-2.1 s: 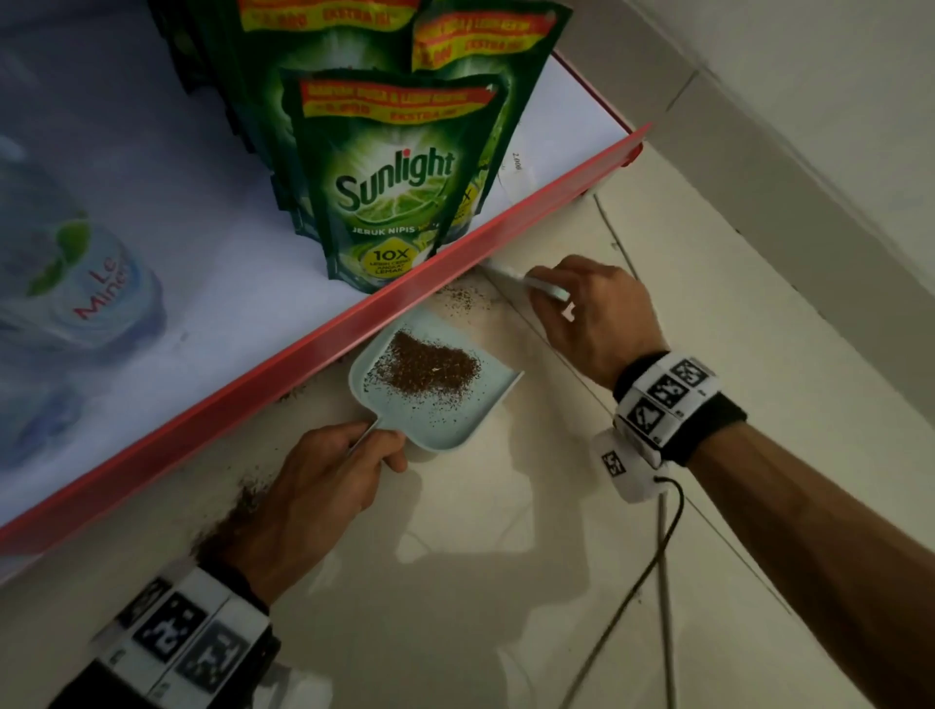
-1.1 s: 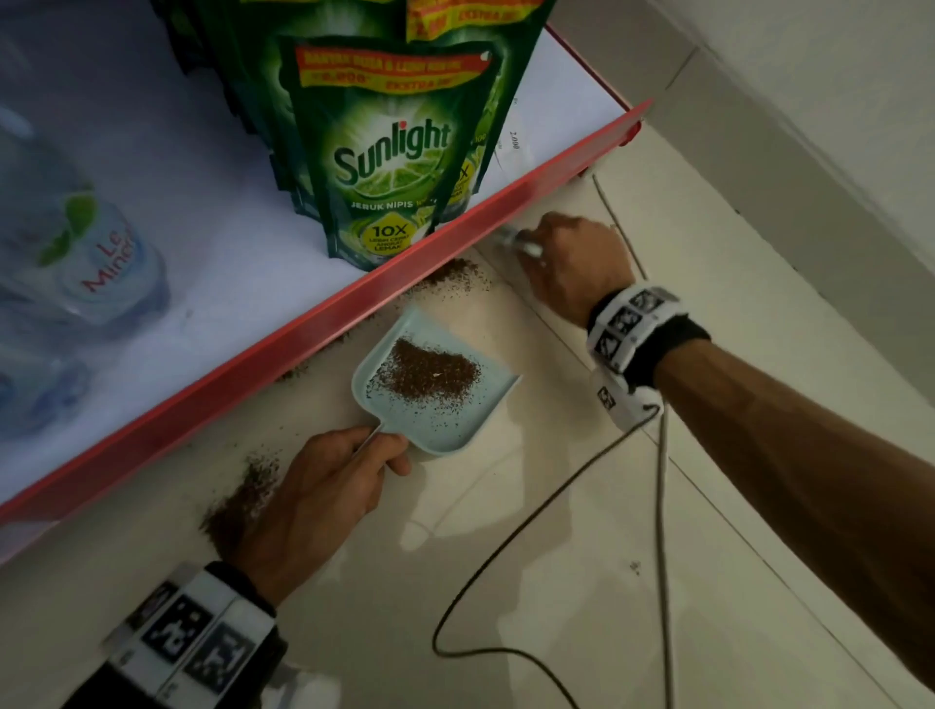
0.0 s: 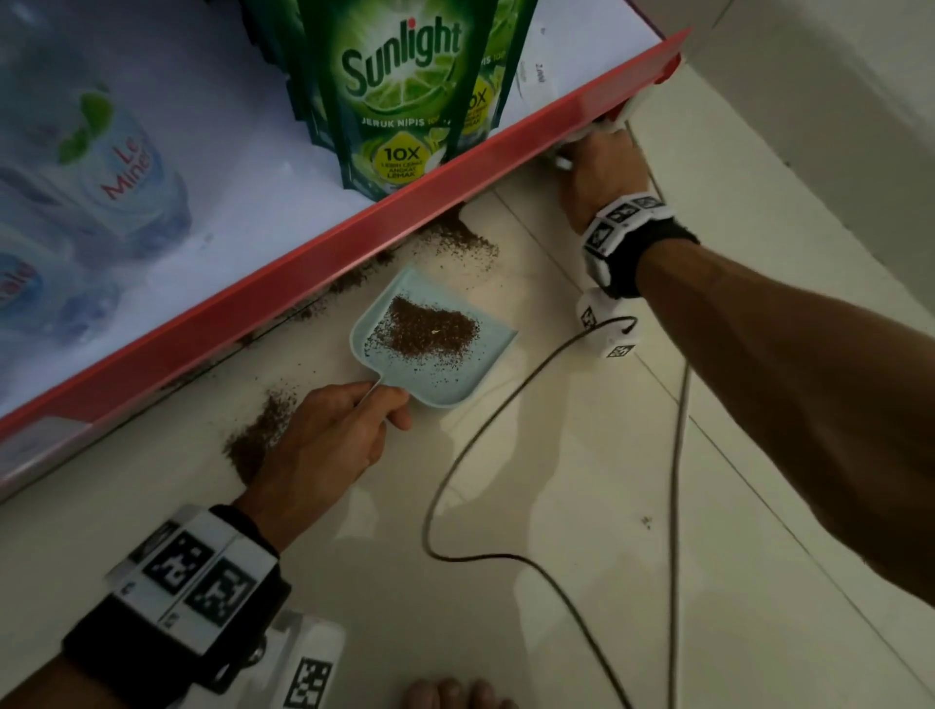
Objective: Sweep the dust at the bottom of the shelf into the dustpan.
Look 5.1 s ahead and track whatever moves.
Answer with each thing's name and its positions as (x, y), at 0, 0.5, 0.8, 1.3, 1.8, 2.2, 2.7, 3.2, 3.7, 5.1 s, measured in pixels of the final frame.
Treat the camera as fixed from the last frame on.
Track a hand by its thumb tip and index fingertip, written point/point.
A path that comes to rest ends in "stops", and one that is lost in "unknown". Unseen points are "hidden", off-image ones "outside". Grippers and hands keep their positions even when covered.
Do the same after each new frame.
light blue dustpan: (430, 342) (430, 358) (436, 362) (451, 356) (438, 344) (433, 348) (431, 344) (443, 329) (428, 314) (316, 455)
small light blue hand brush: (557, 158) (535, 179) (457, 261) (534, 259) (570, 249) (652, 239) (626, 251) (582, 210) (485, 238) (547, 251)
left hand: (396, 389)/(399, 434) (396, 405)/(397, 453) (399, 413)/(399, 459) (416, 408)/(410, 455) (407, 396)/(403, 440) (400, 400)/(400, 446) (396, 395)/(396, 441) (409, 373)/(405, 419) (401, 356)/(397, 400) (275, 526)/(285, 563)
right hand: (578, 163)/(570, 163) (541, 178)/(527, 178) (481, 258)/(460, 255) (553, 280)/(549, 298) (589, 273)/(581, 282) (674, 256)/(661, 255) (645, 266)/(629, 266) (607, 199)/(606, 231) (513, 234)/(490, 225) (569, 266)/(559, 267)

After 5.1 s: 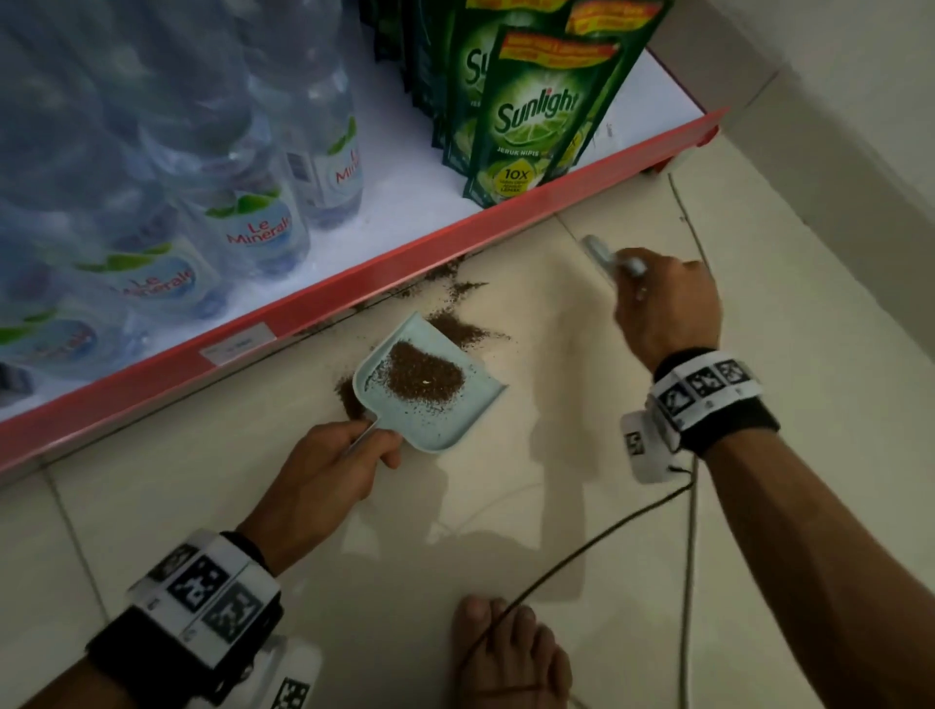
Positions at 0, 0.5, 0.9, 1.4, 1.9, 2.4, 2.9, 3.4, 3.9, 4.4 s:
light blue dustpan: (424, 386) (410, 410) (393, 412) (359, 388) (359, 389) (353, 390) (341, 398) (331, 414) (311, 428) (288, 432)
small light blue hand brush: (606, 259) (530, 322) (504, 367) (546, 227) (522, 254) (483, 280) (466, 295) (456, 320) (433, 282) (494, 261)
left hand: (392, 431)/(390, 466) (373, 456)/(369, 494) (357, 462)/(353, 500) (329, 437)/(327, 479) (329, 439)/(328, 479) (323, 440)/(324, 479) (312, 450)/(316, 492) (303, 471)/(314, 515) (280, 484)/(288, 529) (259, 489)/(264, 532)
right hand: (623, 270)/(614, 273) (555, 332)/(537, 333) (520, 389)/(510, 405) (550, 246)/(556, 234) (539, 255)/(515, 242) (503, 278)/(478, 269) (489, 295)/(469, 283) (482, 320)/(461, 313) (435, 283)/(416, 278) (505, 267)/(482, 251)

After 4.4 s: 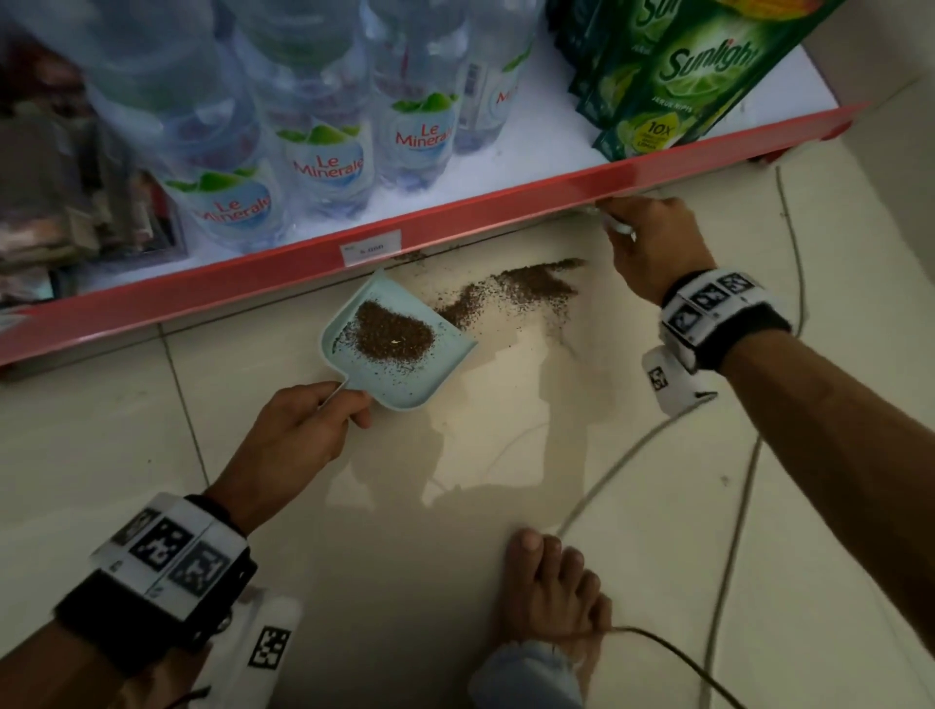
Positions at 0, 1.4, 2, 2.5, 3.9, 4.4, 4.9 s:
light blue dustpan: (393, 344) (334, 362) (327, 383) (310, 383) (322, 381) (342, 375) (360, 374)
small light blue hand brush: (605, 218) (482, 255) (421, 289) (401, 296) (447, 277) (517, 282) (530, 238)
left hand: (360, 390)/(360, 430) (301, 413)/(306, 454) (296, 434)/(300, 475) (280, 436)/(285, 477) (294, 435)/(295, 478) (312, 431)/(316, 472) (329, 428)/(331, 469)
right hand: (617, 225)/(594, 207) (493, 265)/(466, 251) (477, 305)/(426, 279) (439, 315)/(400, 288) (496, 299)/(455, 278) (553, 286)/(515, 272) (561, 245)/(530, 224)

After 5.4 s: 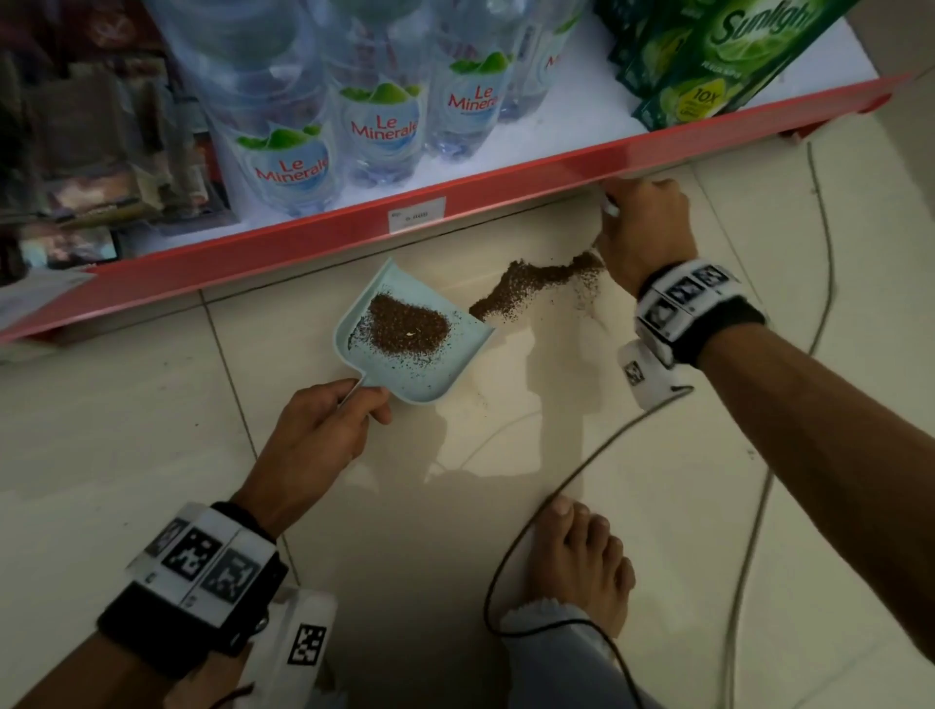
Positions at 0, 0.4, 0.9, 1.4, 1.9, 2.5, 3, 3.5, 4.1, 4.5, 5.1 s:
light blue dustpan: (409, 336) (397, 332) (413, 327) (433, 335) (435, 339) (412, 338) (405, 336) (407, 333) (392, 334) stops
small light blue hand brush: (608, 203) (503, 276) (546, 221) (670, 206) (661, 188) (629, 232) (521, 277) (525, 225) (485, 241) (547, 227) (484, 223)
left hand: (378, 386)/(381, 426) (366, 386)/(371, 425) (381, 377)/(384, 418) (401, 383)/(401, 423) (403, 387)/(406, 426) (379, 393)/(384, 433) (371, 393)/(378, 433) (371, 391)/(378, 432) (357, 392)/(363, 432) stops
right hand: (621, 213)/(603, 213) (543, 276)/(509, 272) (586, 235)/(549, 225) (708, 222)/(688, 223) (689, 209)/(673, 207) (657, 240)/(635, 229) (551, 280)/(527, 269) (553, 230)/(524, 231) (528, 255)/(492, 235) (564, 233)/(537, 217) (536, 240)/(484, 210)

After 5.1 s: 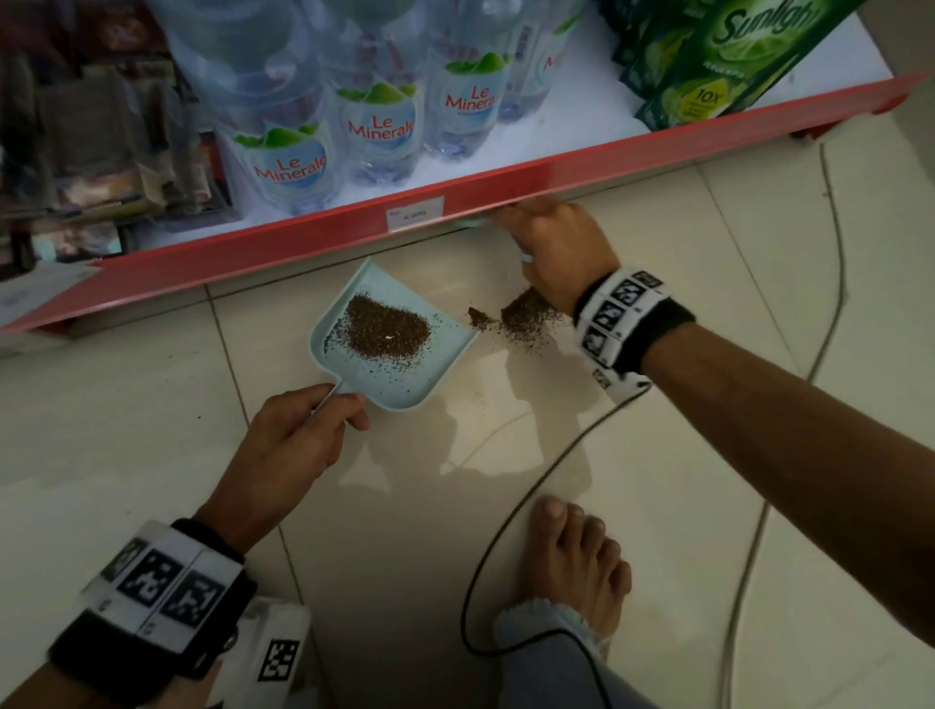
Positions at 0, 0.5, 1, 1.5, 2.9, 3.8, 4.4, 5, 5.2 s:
light blue dustpan: (389, 338) (383, 334) (379, 333) (399, 350) (363, 397) (324, 405) (375, 390) (473, 356) (476, 353)
small light blue hand brush: (485, 224) (477, 258) (548, 235) (510, 240) (492, 295) (445, 345) (518, 328) (668, 302) (675, 271)
left hand: (353, 393)/(359, 431) (353, 390)/(355, 430) (348, 396)/(354, 427) (369, 405)/(374, 437) (323, 458)/(329, 482) (288, 463)/(288, 498) (337, 444)/(330, 474) (426, 397)/(425, 421) (434, 397)/(432, 420)
right hand: (537, 241)/(485, 211) (535, 271)/(473, 252) (592, 243)/(550, 222) (557, 248)/(502, 227) (549, 299)/(501, 289) (454, 334)/(454, 327) (531, 321)/(534, 315) (702, 281)/(691, 288) (692, 259)/(691, 262)

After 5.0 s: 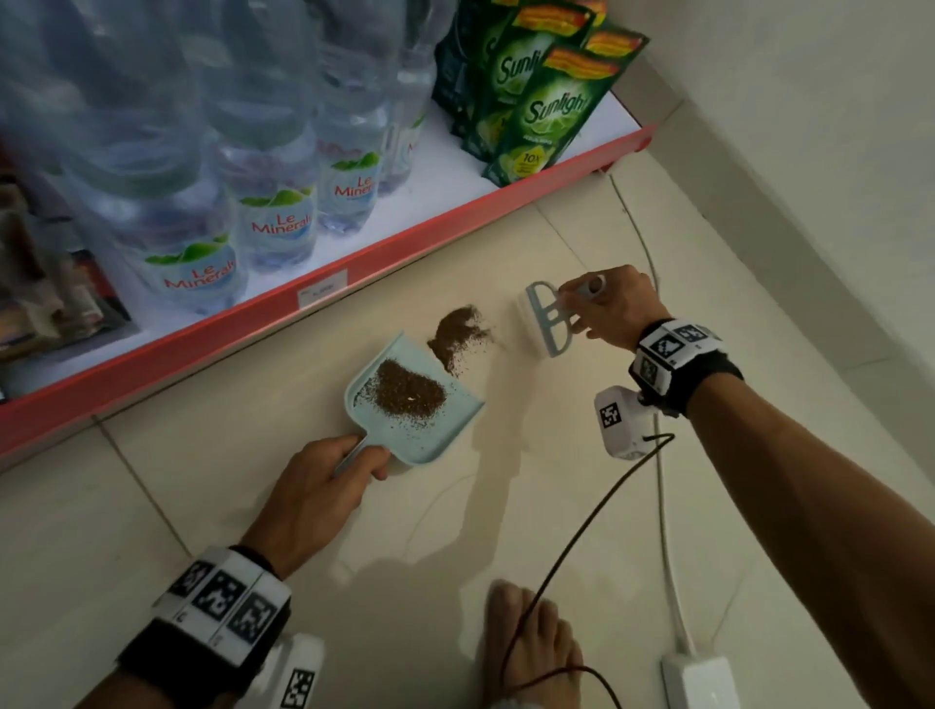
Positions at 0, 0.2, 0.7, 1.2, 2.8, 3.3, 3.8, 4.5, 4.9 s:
light blue dustpan: (409, 402) (410, 399) (405, 406) (386, 407) hidden (380, 437) (396, 436) (434, 412) (440, 404)
small light blue hand brush: (548, 316) (546, 290) (502, 303) (464, 324) (510, 336) (492, 363) (483, 340) (493, 321) (484, 369)
left hand: (379, 451)/(379, 475) (384, 449)/(385, 472) (388, 461)/(383, 485) (365, 461)/(364, 489) unknown
right hand: (567, 295)/(561, 301) (555, 279)/(554, 281) (524, 295)/(521, 311) (488, 327)/(478, 331) (520, 343)/(521, 352) (506, 355)/(502, 346) (495, 326)/(494, 321) (517, 314)/(506, 311) (500, 340)/(493, 342)

